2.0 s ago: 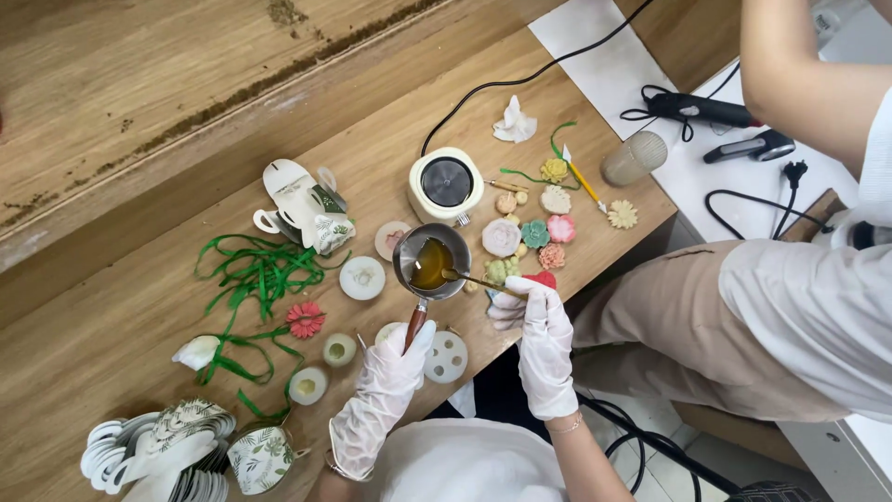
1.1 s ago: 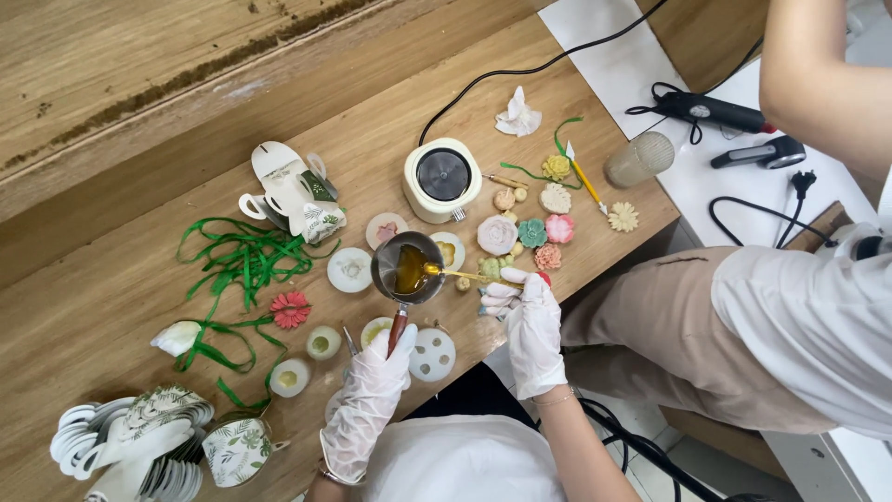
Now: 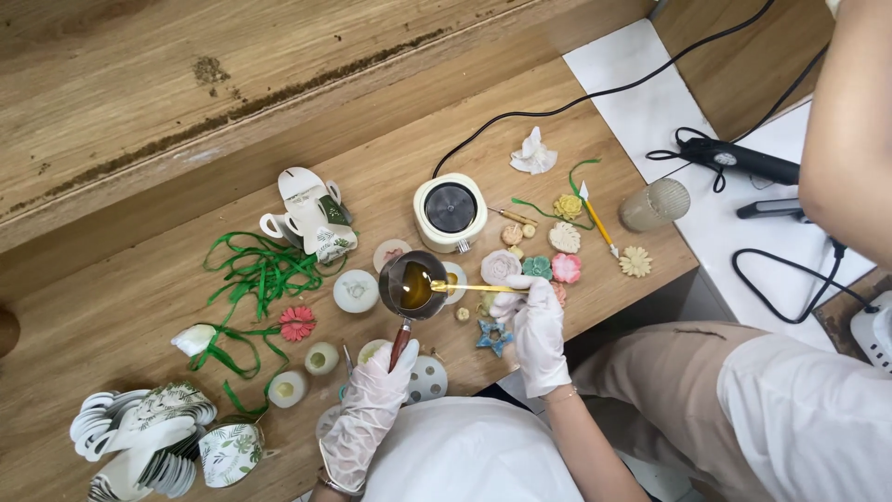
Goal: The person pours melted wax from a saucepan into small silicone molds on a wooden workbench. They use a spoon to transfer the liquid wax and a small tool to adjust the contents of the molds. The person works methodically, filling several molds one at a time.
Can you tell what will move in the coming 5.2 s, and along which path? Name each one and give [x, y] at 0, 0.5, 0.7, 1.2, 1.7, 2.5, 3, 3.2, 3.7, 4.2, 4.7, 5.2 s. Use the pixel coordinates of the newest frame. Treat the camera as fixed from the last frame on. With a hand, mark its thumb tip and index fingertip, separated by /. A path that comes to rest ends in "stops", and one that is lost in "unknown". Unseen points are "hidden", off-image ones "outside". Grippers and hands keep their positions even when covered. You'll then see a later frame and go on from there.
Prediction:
small steel saucepan with wooden handle: [414, 287] [430, 283] [425, 288] [379, 312] [391, 311] [419, 299] [377, 310] [384, 314] [393, 300] [404, 294] [389, 307] [381, 324]
long gold spoon: [474, 287] [471, 291] [474, 291] [468, 288] [469, 282] [460, 302] [466, 277] [470, 284] [456, 292] [442, 300] [461, 285] [472, 291]
left hand: [414, 349]/[411, 364] [427, 349]/[417, 360] [424, 350]/[419, 363] [390, 373]/[390, 381] [398, 371]/[397, 377] [418, 361]/[409, 370] [390, 369]/[392, 382] [392, 372]/[393, 387] [397, 358]/[390, 367] [408, 355]/[398, 366] [400, 365]/[393, 375] [388, 381]/[383, 392]
right hand: [543, 282]/[514, 283] [524, 283]/[499, 287] [537, 286]/[508, 287] [523, 275]/[500, 280] [533, 278]/[503, 282] [517, 290]/[490, 297] [520, 267]/[498, 271] [526, 269]/[501, 276] [516, 282]/[497, 289] [489, 291]/[472, 298] [517, 278]/[498, 282] [518, 285]/[505, 293]

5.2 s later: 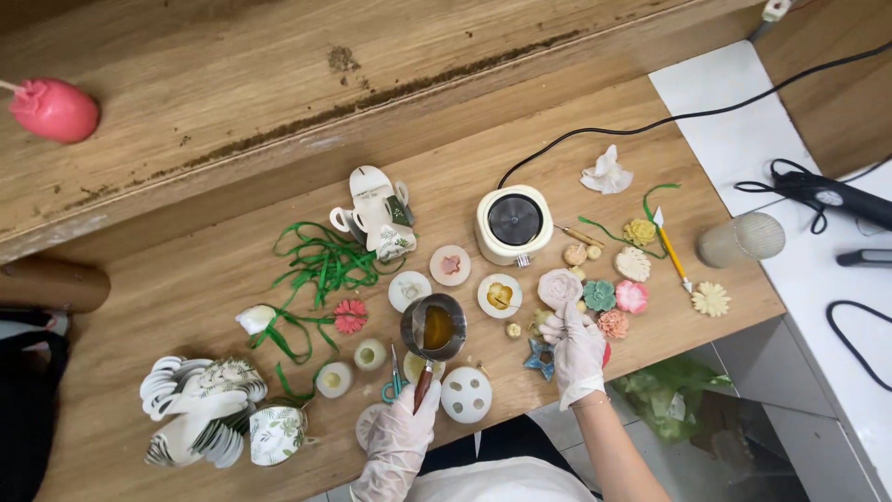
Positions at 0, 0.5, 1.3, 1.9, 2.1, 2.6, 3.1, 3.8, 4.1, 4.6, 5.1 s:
small steel saucepan with wooden handle: [433, 330] [446, 319] [430, 322] [452, 323] [460, 314] [469, 303] [459, 308] [456, 312] [462, 313] [468, 312] [451, 308]
long gold spoon: [527, 307] [494, 331] [515, 312] [524, 300] [524, 301] [506, 310] [518, 305] [535, 305] [511, 309] [507, 312] [525, 303]
left hand: [436, 388]/[430, 398] [437, 384]/[429, 385] [429, 384]/[418, 388] [458, 384]/[447, 388] [465, 375]/[452, 385] [475, 361]/[465, 374] [466, 363]/[454, 374] [463, 367]/[448, 376] [467, 370]/[452, 381] [471, 369]/[458, 379] [458, 364]/[444, 372]
right hand: [576, 305]/[561, 312] [546, 335]/[521, 338] [570, 315]/[544, 318] [568, 302]/[553, 306] [579, 298]/[558, 299] [547, 309]/[530, 310] [572, 303]/[551, 303] [592, 300]/[567, 300] [567, 304]/[544, 305] [554, 302]/[532, 308] [578, 293]/[556, 298]

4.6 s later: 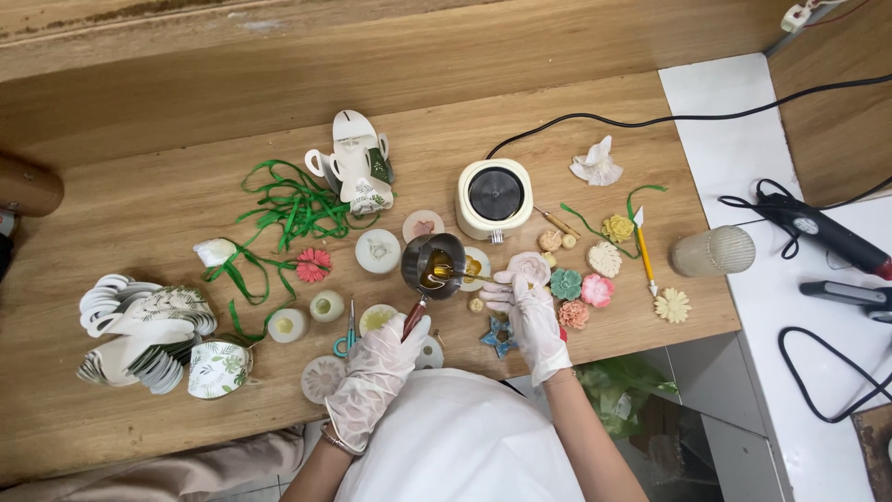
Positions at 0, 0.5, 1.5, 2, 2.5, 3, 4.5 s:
long gold spoon: [472, 278] [494, 274] [472, 283] [495, 285] [481, 284] [483, 285] [477, 281]
right hand: [521, 275]/[498, 279] [547, 272]/[526, 274] [520, 285]/[500, 286] [549, 281]/[526, 280] [538, 287]/[513, 285] [525, 286]/[502, 288] [516, 279]/[494, 281]

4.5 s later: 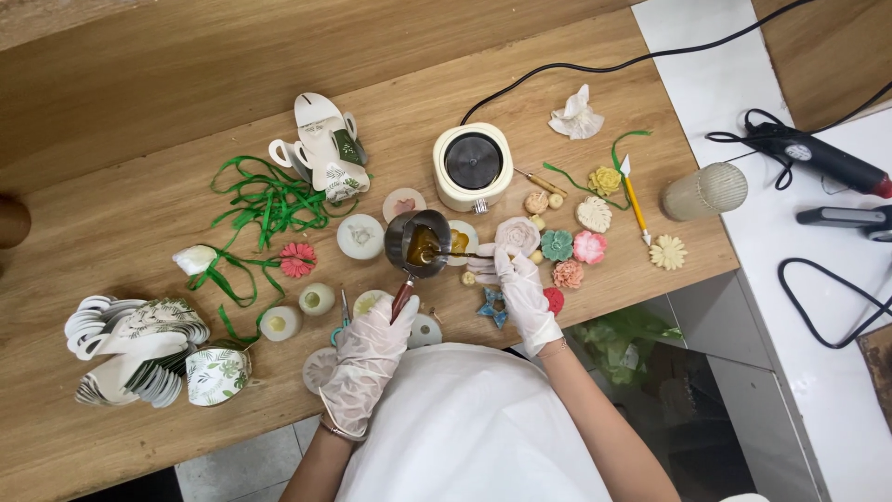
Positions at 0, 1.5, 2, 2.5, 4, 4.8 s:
small steel saucepan with wooden handle: [418, 245] [422, 242] [399, 240] [411, 242] [397, 246] [406, 240]
long gold spoon: [461, 255] [466, 252] [483, 235] [478, 240] [466, 242] [464, 247]
left hand: [413, 305]/[399, 314] [416, 300]/[401, 310] [398, 299]/[388, 306] [409, 299]/[398, 313] [392, 304]/[383, 310] [405, 297]/[395, 307]
right hand: [500, 248]/[479, 253] [504, 245]/[481, 249] [536, 233]/[511, 231] [544, 236]/[516, 235] [529, 232]/[501, 234] [515, 234]/[487, 243]

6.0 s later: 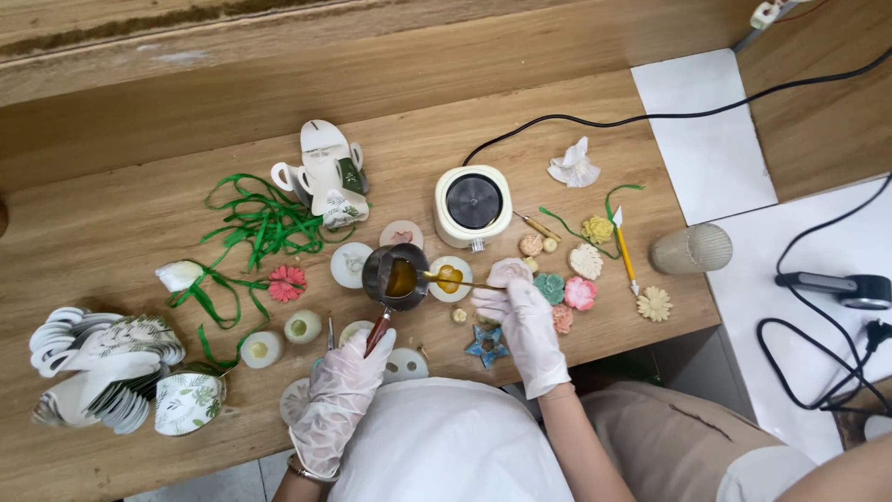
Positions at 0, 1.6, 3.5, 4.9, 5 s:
small steel saucepan with wooden handle: [396, 279] [389, 158] [385, 136] stops
long gold spoon: [463, 283] [412, 140] stops
yellow craft knife with white tip: [624, 251] [624, 251] [830, 243] [464, 258] [464, 260]
left hand: [389, 338]/[377, 341] [381, 192]/[394, 218] unknown
right hand: [518, 280]/[493, 282] outside/[486, 479] [754, 240]/[771, 232] [478, 274]/[475, 263] [477, 274]/[474, 263]

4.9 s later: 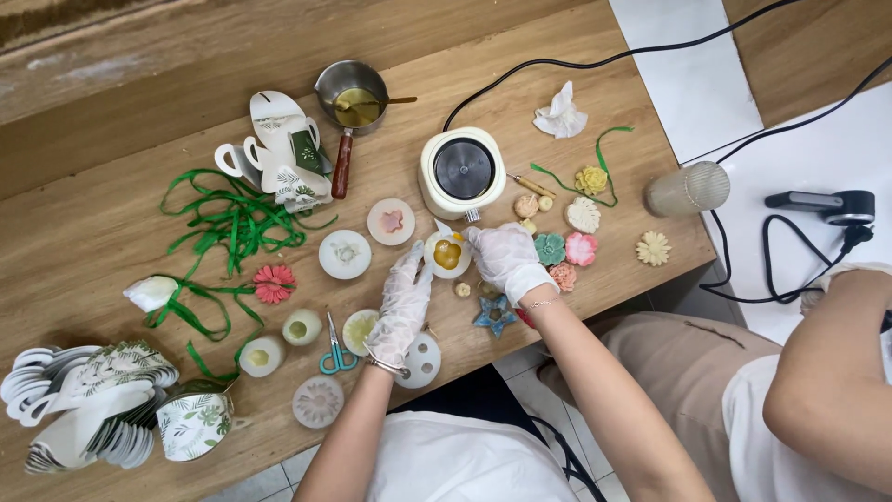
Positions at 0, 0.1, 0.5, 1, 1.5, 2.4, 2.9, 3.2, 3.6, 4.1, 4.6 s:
yellow craft knife with white tip: [459, 234] [458, 236] [456, 239] [453, 243] [448, 248] [446, 249] [439, 253] [440, 262] [443, 263] hidden hidden
left hand: [429, 265]/[419, 244] [431, 267]/[422, 245] [431, 266]/[424, 246] [431, 266]/[422, 246] [430, 261]/[423, 244] [428, 264]/[421, 243] [429, 264]/[418, 242] [431, 273]/[415, 246] [434, 270]/[416, 237] [365, 134]/[352, 110] [360, 156]/[342, 148]
right hand: [473, 248]/[468, 236] [472, 248]/[468, 236] [472, 249]/[464, 238] [471, 252]/[463, 243] [469, 253]/[459, 245] [466, 255]/[455, 242] [462, 264]/[452, 254] [457, 280]/[454, 268] [457, 278]/[447, 264] [407, 132]/[410, 129] [412, 128]/[407, 112]

